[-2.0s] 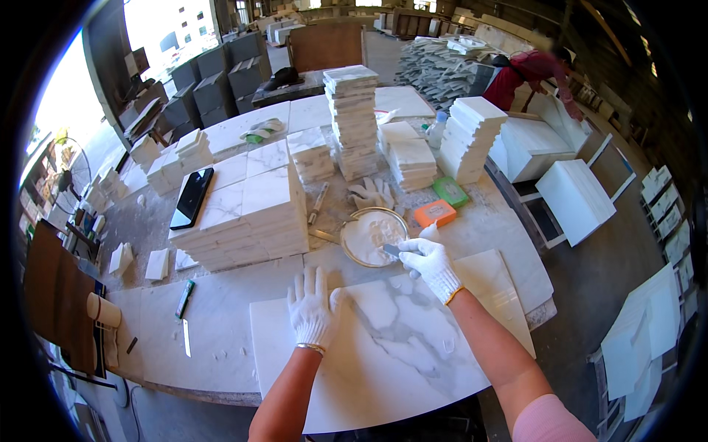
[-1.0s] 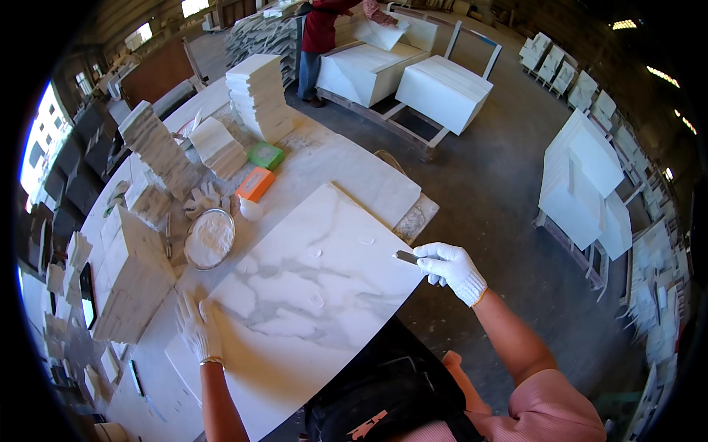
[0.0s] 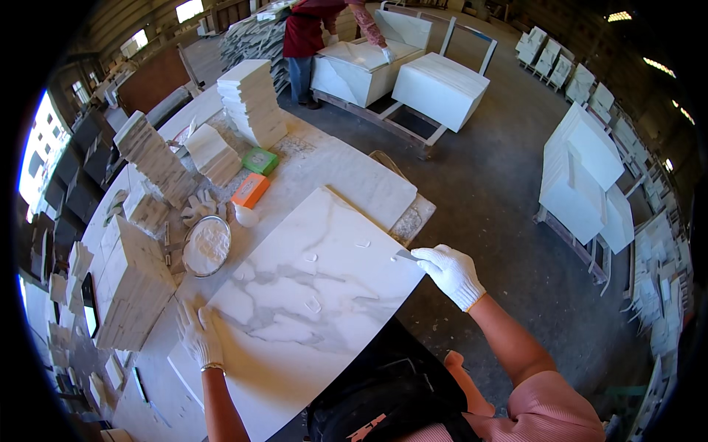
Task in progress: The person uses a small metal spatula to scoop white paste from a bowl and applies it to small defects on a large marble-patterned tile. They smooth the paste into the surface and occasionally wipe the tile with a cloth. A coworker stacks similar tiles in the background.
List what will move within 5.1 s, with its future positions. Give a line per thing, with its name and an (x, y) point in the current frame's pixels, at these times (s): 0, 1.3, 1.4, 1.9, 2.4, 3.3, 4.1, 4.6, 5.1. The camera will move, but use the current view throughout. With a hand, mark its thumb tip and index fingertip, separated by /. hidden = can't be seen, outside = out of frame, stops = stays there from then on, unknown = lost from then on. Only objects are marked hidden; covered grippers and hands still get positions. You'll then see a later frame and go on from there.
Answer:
small metal spatula: (407, 255) (402, 248) (366, 237) (255, 239) (240, 242) (352, 223) (394, 248) (396, 245) (392, 253)
right hand: (420, 266)/(417, 255) (419, 257)/(413, 247) (387, 247)/(379, 235) (266, 244)/(261, 232) (243, 244)/(243, 240) (365, 233)/(357, 220) (410, 255)/(402, 243) (414, 253)/(405, 243) (412, 259)/(404, 252)

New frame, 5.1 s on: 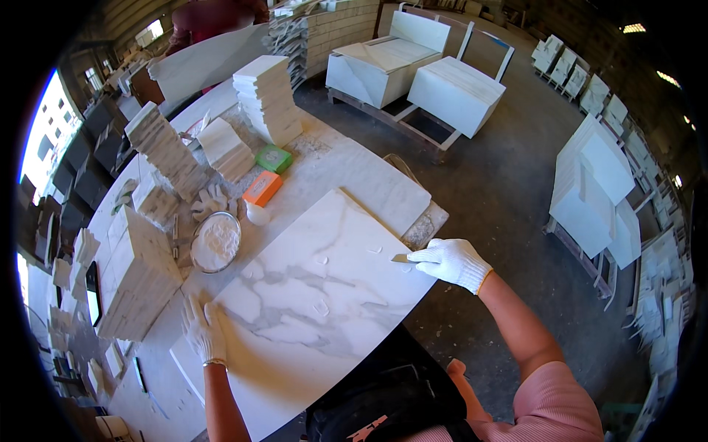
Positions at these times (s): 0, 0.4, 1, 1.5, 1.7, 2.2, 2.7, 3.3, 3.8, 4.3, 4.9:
small metal spatula: (403, 259) (408, 254) (405, 220) (353, 205) (284, 223) (248, 238) (245, 242) (310, 210) (358, 207) (353, 211) (348, 213)
left hand: (209, 305)/(190, 295) (210, 305)/(192, 295) (212, 312)/(193, 297) (214, 316)/(195, 303) (218, 315)/(194, 300) (223, 314)/(198, 299) unknown
right hand: (422, 266)/(414, 259) (427, 261)/(420, 252) (416, 233)/(413, 219) (365, 215)/(360, 203) (301, 228)/(292, 214) (258, 238)/(251, 231) (252, 244)/(245, 237) (321, 219)/(314, 207) (368, 214)/(362, 202) (368, 217)/(359, 206) (362, 219)/(355, 211)

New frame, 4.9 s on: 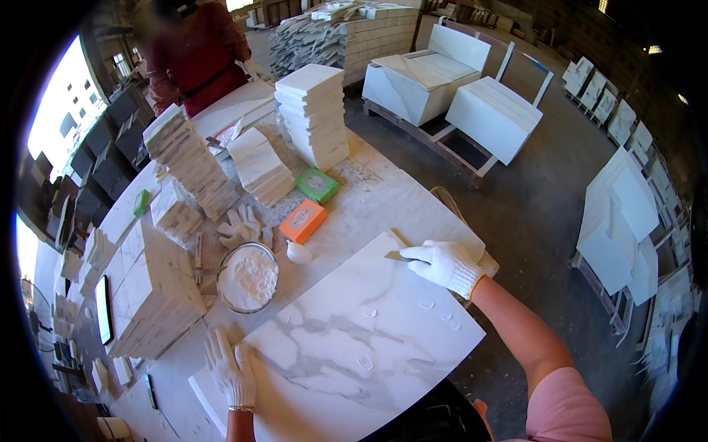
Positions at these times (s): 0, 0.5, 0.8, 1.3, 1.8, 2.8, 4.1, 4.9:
small metal spatula: (397, 256) (403, 256) (416, 247) (400, 258) (460, 274) (451, 325) (463, 336) (290, 292)
left hand: (240, 348)/(217, 330) (241, 349)/(217, 331) (243, 348)/(219, 329) (240, 345)/(216, 327) (238, 374)/(215, 356) (354, 441)/(322, 418) (433, 414)/(421, 378) (295, 386)/(265, 363)
right hand: (412, 264)/(405, 254) (422, 262)/(414, 252) (431, 256)/(424, 243) (419, 272)/(410, 254) (476, 289)/(469, 268) (465, 337)/(458, 318) (472, 349)/(468, 331) (301, 302)/(296, 284)

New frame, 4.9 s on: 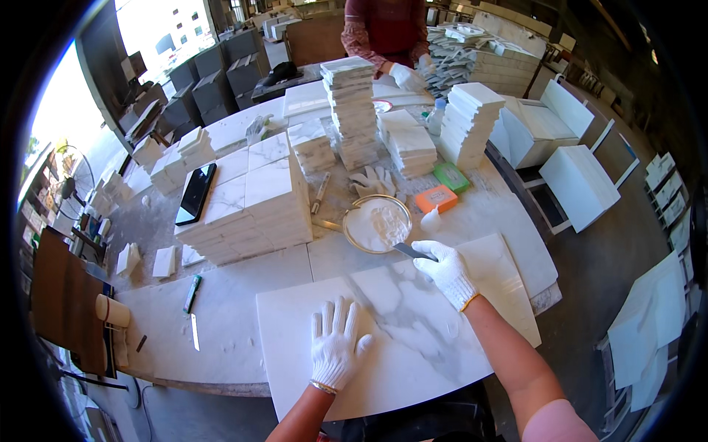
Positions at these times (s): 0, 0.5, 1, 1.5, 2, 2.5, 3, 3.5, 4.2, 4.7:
small metal spatula: (408, 251) (402, 246) (405, 249) (483, 325) (478, 342) (481, 340) (471, 342) stops
left hand: (371, 337)/(351, 306) (371, 338)/(352, 308) (369, 337)/(349, 306) (359, 333)/(343, 302) (350, 331)/(340, 299) stops
right hand: (416, 262)/(414, 247) (410, 255)/(408, 244) (415, 260)/(412, 248) (492, 338)/(488, 323) (490, 354)/(487, 339) (493, 350)/(491, 338) (486, 357)/(484, 342) (493, 359)/(488, 347) (489, 357)/(485, 346) (488, 355)/(485, 343)

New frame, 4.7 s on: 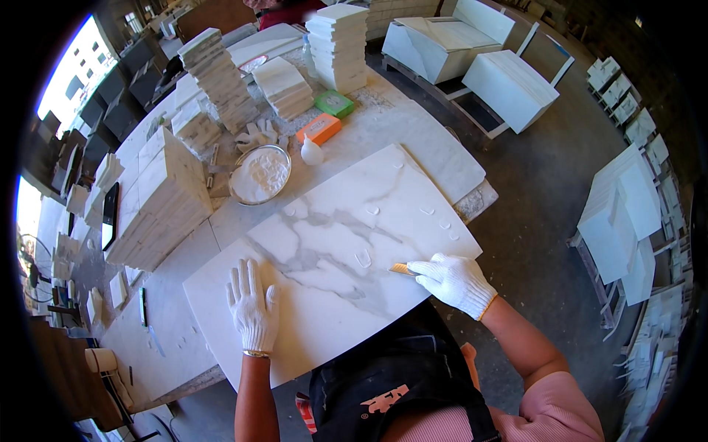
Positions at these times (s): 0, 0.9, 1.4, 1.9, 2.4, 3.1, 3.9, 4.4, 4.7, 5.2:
small metal spatula: (402, 269) (405, 271) (402, 267) (406, 269) (294, 189) (272, 189) stops
small white squeeze bottle: (312, 154) (312, 154) (312, 154) (312, 154) (312, 154) (312, 154) (320, 160) (324, 154) (408, 176) (480, 241)
right hand: (421, 278)/(413, 266) (427, 280)/(417, 268) (423, 277)/(415, 264) (429, 276)/(419, 265) (319, 199)/(308, 189) (326, 170)/(331, 157) (315, 173)/(318, 151) (319, 166)/(323, 160) (404, 192)/(403, 181) (473, 254)/(474, 237)

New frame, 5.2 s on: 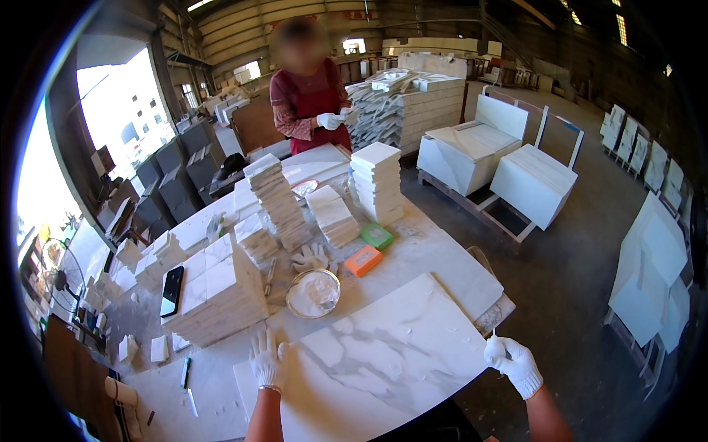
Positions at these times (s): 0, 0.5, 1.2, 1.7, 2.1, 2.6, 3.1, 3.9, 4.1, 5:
right hand: (489, 359)/(491, 345) (497, 364)/(499, 348) (501, 365)/(503, 350) (504, 365)/(506, 351) (499, 366)/(501, 353) (493, 363)/(494, 353) (492, 361)/(493, 353) (492, 360)/(493, 352) (492, 360)/(493, 352) (485, 351)/(487, 343)

